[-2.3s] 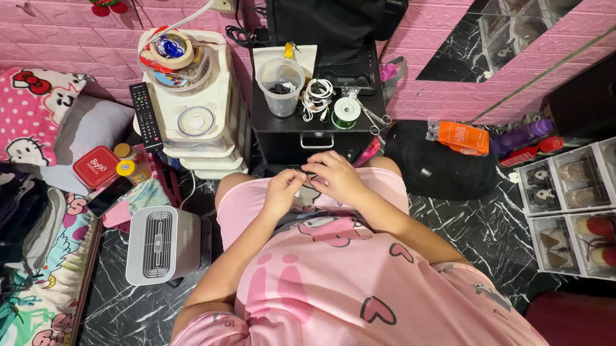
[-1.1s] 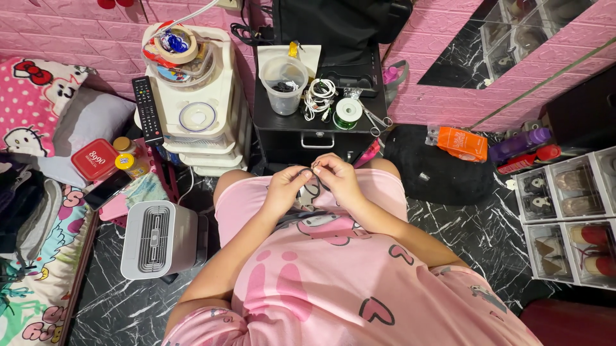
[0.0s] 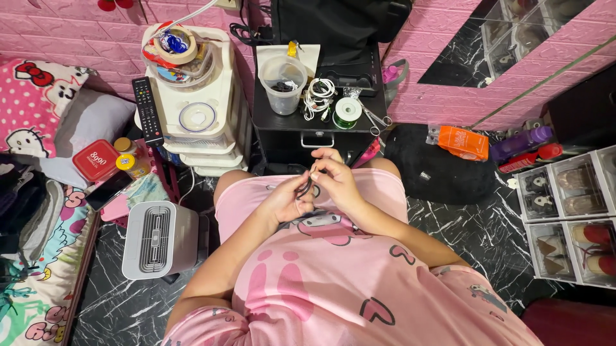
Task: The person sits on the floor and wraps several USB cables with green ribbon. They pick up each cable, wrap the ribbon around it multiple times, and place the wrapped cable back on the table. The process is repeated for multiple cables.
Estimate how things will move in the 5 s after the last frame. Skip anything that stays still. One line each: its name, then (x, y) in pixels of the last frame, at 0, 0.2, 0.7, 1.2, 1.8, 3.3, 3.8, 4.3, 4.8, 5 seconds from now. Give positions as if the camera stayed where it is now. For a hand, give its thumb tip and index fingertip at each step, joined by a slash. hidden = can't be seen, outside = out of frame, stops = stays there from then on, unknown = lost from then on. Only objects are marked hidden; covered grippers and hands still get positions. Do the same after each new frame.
black USB cable: (305, 185) (310, 176) (308, 173) (314, 132) (280, 78) (285, 86) stops
short white USB cable: hidden hidden hidden hidden hidden (316, 139) (315, 172) (312, 177) (327, 177) (322, 177)
left hand: (304, 172)/(306, 182) (300, 165)/(306, 162) (318, 176)/(314, 167) (300, 128)/(313, 130) (284, 94)/(285, 89) (307, 141)/(316, 133) (313, 180)/(317, 169) (315, 177)/(312, 180) (315, 173)/(321, 175) (324, 184)/(318, 170)
right hand: (315, 176)/(314, 174) (319, 167)/(320, 167) (317, 165)/(317, 164) (331, 108)/(331, 108) (326, 67)/(329, 65) (334, 152)/(321, 143) (327, 176)/(320, 176) (320, 180)/(319, 173) (332, 167)/(329, 168) (330, 167)/(326, 166)

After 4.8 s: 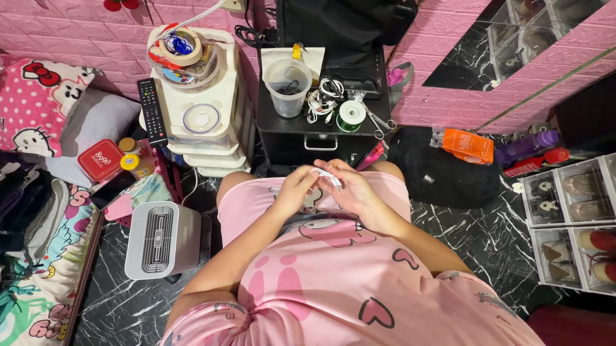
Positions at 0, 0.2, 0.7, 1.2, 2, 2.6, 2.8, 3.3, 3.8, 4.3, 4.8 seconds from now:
short white USB cable: (328, 177) (323, 176) (324, 179) (314, 175) (318, 176) (315, 177) (314, 175) (313, 168) (302, 162) (313, 167) (324, 174)
left hand: (317, 172)/(322, 175) (325, 183)/(319, 169) (323, 180)/(322, 174) (320, 177)/(318, 171) (320, 179)/(317, 172) (316, 173)/(315, 178) (315, 171)/(313, 176) (313, 167)/(313, 167) (300, 161)/(303, 161) (313, 167)/(315, 168) (309, 165)/(311, 165)
right hand: (334, 167)/(331, 167) (332, 167)/(328, 166) (328, 170)/(327, 167) (329, 170)/(326, 168) (334, 173)/(327, 177) (326, 177)/(327, 171) (331, 175)/(331, 171) (327, 178)/(328, 174) (358, 142)/(360, 142) (343, 135)/(346, 130) (355, 157)/(348, 156)

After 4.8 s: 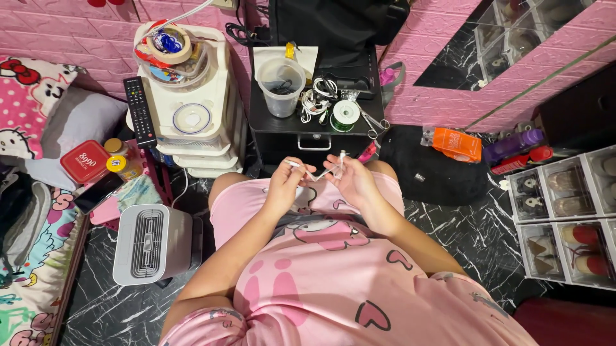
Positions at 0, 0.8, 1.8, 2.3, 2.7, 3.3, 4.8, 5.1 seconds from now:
short white USB cable: (317, 176) (311, 173) (288, 163) (311, 167) (305, 163) (316, 171) (313, 170) (316, 174)
left hand: (301, 167)/(303, 167) (311, 173)/(311, 170) (256, 147)/(258, 149) (314, 172)/(318, 169) (299, 157)/(304, 156) (319, 173)/(321, 171) (319, 171)/(319, 167) (318, 172)/(317, 167)
right hand: (347, 158)/(339, 157) (321, 179)/(316, 181) (339, 185)/(336, 193) (318, 176)/(316, 186) (323, 177)/(323, 187) (325, 181)/(325, 185) (321, 185)/(318, 185) (320, 190)/(316, 185)

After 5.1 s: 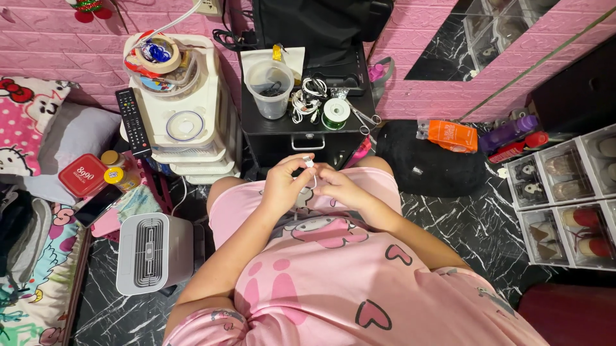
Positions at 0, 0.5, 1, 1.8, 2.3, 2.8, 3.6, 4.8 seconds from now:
right hand: (317, 189)/(313, 184) (317, 179)/(314, 187) (319, 191)/(317, 188) (324, 178)/(325, 179) (331, 161)/(329, 164) (316, 177)/(313, 174) (313, 183)/(310, 183) (318, 172)/(315, 167)

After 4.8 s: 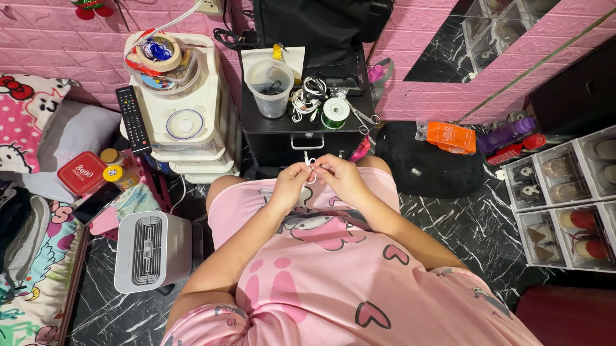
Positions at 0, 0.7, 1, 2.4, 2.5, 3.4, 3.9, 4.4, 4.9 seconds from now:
short white USB cable: (311, 168) (318, 174) (321, 173) (307, 148) (306, 146) (309, 145) (307, 152) (314, 170) (315, 171)
left hand: (310, 167)/(315, 174) (314, 176)/(317, 184) (317, 176)/(319, 182) (301, 158)/(301, 163) (300, 155)/(301, 161) (307, 154)/(312, 163) (304, 160)/(309, 168) (310, 173)/(314, 181) (314, 173)/(320, 176)
right hand: (319, 171)/(315, 166) (318, 180)/(313, 169) (321, 177)/(319, 170) (343, 116)/(343, 113) (341, 119)/(342, 116) (316, 158)/(313, 153) (316, 167)/(311, 150) (320, 179)/(318, 168) (320, 174)/(320, 170)

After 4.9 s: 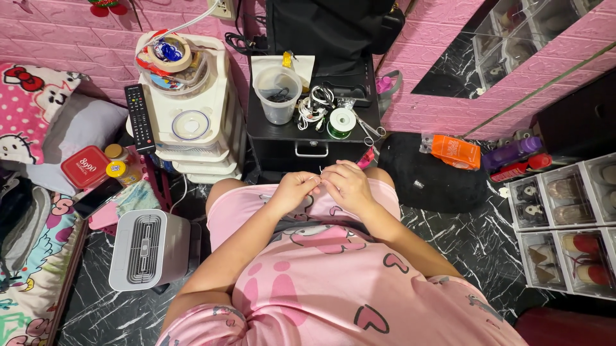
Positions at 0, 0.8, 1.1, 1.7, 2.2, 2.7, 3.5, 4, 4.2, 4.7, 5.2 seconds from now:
left hand: (317, 179)/(323, 183) (320, 180)/(317, 179) (318, 181)/(315, 180) (319, 185)/(316, 186) (322, 187)/(318, 189) (319, 177)/(321, 175) (322, 181)/(313, 168) (316, 171)/(321, 177) (318, 178)/(314, 165) (312, 170)/(317, 176) (313, 166)/(317, 169)

